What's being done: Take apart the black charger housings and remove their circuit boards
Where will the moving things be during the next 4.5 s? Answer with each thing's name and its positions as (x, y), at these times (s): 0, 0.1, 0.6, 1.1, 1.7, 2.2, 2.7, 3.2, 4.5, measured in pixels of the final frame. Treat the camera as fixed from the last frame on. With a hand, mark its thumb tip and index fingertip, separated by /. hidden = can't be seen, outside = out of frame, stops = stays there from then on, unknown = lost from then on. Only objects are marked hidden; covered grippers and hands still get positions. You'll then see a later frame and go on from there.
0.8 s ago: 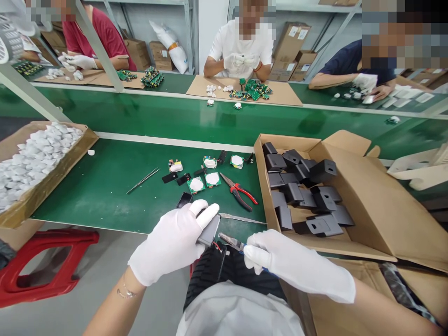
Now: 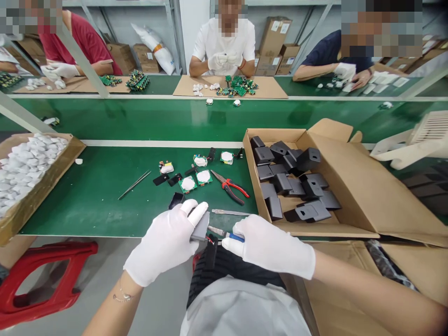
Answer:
black charger housing: (201, 227) (199, 224) (199, 227) (205, 241) (189, 218) (213, 226) (198, 252) (194, 228) (216, 237)
blue-handled pliers: (230, 236) (228, 233) (231, 232) (236, 241) (237, 202) (249, 194) (241, 180) stops
circuit board with yellow transformer and wired black cover: (209, 239) (207, 235) (206, 242) (209, 252) (219, 200) (222, 201) (222, 201) (221, 198) (231, 217)
left hand: (186, 231)/(203, 207) (185, 227)/(201, 204) (188, 229)/(203, 211) (188, 234)/(200, 235) (195, 222)/(198, 203) (219, 223)/(219, 208) (203, 250)/(207, 230) (193, 222)/(195, 209) (217, 233)/(222, 223)
right hand: (224, 239)/(248, 248) (228, 241)/(245, 245) (233, 239)/(236, 236) (240, 248)/(246, 254) (246, 206)/(250, 209) (263, 194)/(271, 196) (237, 192)/(233, 178) (234, 205)/(230, 199) (242, 218)/(229, 207)

